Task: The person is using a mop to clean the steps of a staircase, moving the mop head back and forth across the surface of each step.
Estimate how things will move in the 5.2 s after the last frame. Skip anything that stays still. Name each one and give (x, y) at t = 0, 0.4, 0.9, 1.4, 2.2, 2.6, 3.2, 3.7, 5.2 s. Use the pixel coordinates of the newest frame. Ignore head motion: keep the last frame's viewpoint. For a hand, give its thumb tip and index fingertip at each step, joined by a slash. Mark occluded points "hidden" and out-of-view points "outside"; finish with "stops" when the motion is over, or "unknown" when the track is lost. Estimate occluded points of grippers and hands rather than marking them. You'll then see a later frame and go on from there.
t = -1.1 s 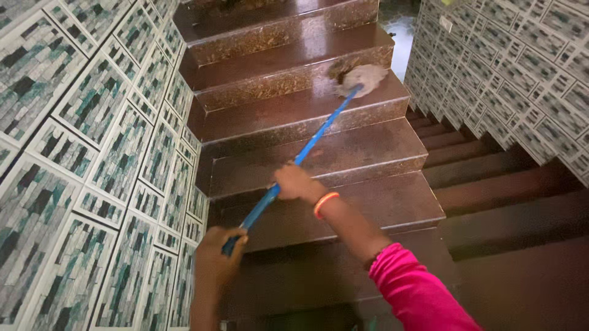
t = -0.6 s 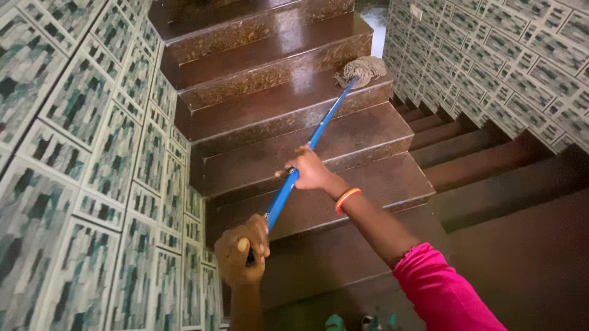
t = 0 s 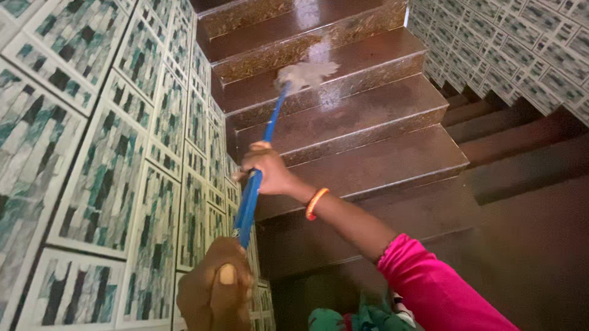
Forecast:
blue-handled string mop: (269, 134) (218, 162) (244, 159) (325, 116) (375, 111) (310, 113) (215, 139) (230, 146) (381, 104)
left hand: (223, 271)/(243, 272) (197, 267)/(205, 266) (165, 273)/(175, 275) (265, 183)/(268, 190) (316, 191)/(321, 194) (229, 195)/(235, 194) (231, 229)/(231, 231) (182, 257)/(206, 257) (327, 163)/(339, 174)
right hand: (236, 179)/(254, 176) (208, 210)/(220, 200) (237, 210)/(232, 205) (295, 160)/(300, 155) (344, 155)/(343, 149) (273, 149)/(281, 149) (211, 186)/(221, 177) (230, 196)/(226, 197) (348, 149)/(348, 140)

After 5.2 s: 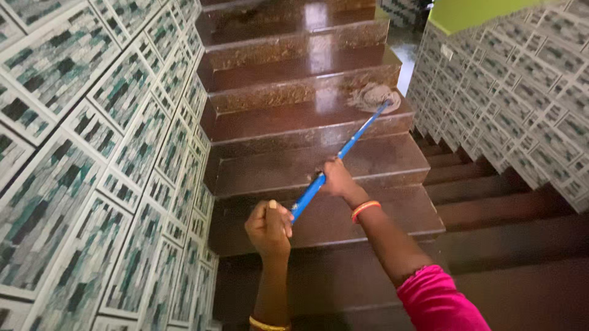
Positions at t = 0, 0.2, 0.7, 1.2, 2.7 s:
blue-handled string mop: (345, 151) (317, 152) (220, 177) (172, 225) (347, 187)
left hand: (272, 204)/(283, 216) (241, 206)/(252, 218) (116, 262)/(136, 270) outside (293, 269)/(297, 260)
right hand: (317, 188)/(319, 179) (286, 176)/(297, 176) (201, 204)/(214, 199) (151, 268)/(164, 257) (312, 213)/(321, 213)

